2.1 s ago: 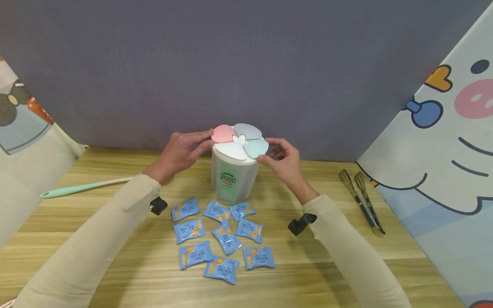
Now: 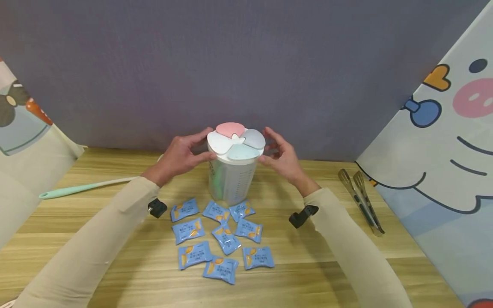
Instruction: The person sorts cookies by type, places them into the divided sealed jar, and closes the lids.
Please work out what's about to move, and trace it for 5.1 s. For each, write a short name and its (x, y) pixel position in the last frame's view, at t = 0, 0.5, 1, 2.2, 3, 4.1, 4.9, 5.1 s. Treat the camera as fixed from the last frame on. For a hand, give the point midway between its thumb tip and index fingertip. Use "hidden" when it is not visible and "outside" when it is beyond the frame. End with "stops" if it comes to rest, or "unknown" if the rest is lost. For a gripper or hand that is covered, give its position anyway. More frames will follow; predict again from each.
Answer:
right hand: (265, 142) (261, 146) (261, 148) (257, 156) (256, 155) (256, 151) (256, 140) (256, 139)

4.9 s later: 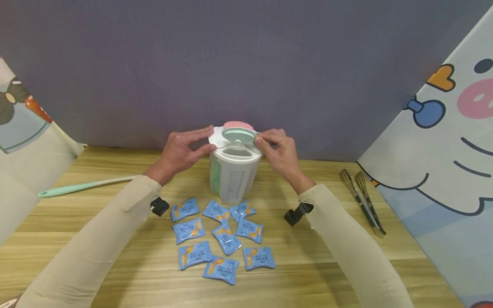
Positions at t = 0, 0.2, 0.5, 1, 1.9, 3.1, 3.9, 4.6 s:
right hand: (258, 140) (258, 139) (258, 137) (257, 134) (258, 134) (259, 137) (261, 138) (272, 170)

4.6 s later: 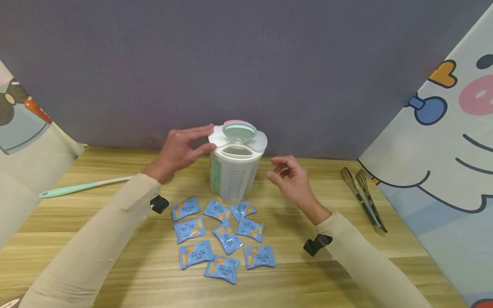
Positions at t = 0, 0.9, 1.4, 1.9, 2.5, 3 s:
blue cookie packet: (243, 210) (243, 210) (243, 210) (244, 211) (249, 209) (254, 206)
right hand: (272, 169) (258, 200) (251, 202) (250, 205) (257, 206) (265, 201)

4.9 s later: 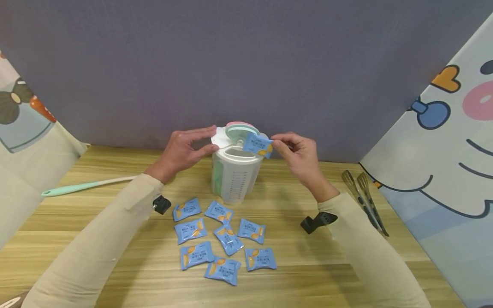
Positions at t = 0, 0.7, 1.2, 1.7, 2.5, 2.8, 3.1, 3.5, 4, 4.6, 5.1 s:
blue cookie packet: (258, 145) (252, 148) (248, 148) (246, 149) (243, 150) (241, 153) hidden hidden hidden hidden hidden
right hand: (275, 141) (265, 137) (259, 136) (255, 136) (253, 140) (253, 139) (257, 144) (261, 167) (265, 196) (263, 223) (263, 231)

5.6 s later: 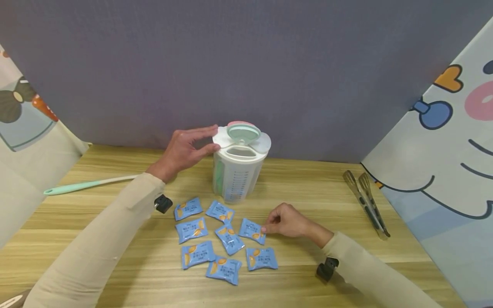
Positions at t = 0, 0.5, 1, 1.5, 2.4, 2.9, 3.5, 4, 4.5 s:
blue cookie packet: (253, 231) (255, 233) (257, 219) (265, 197) (273, 156) (263, 143) (252, 146) (249, 147) (244, 150)
right hand: (266, 234) (265, 227) (267, 212) (278, 189) (290, 147) (280, 133) (268, 136) (264, 139) (261, 139)

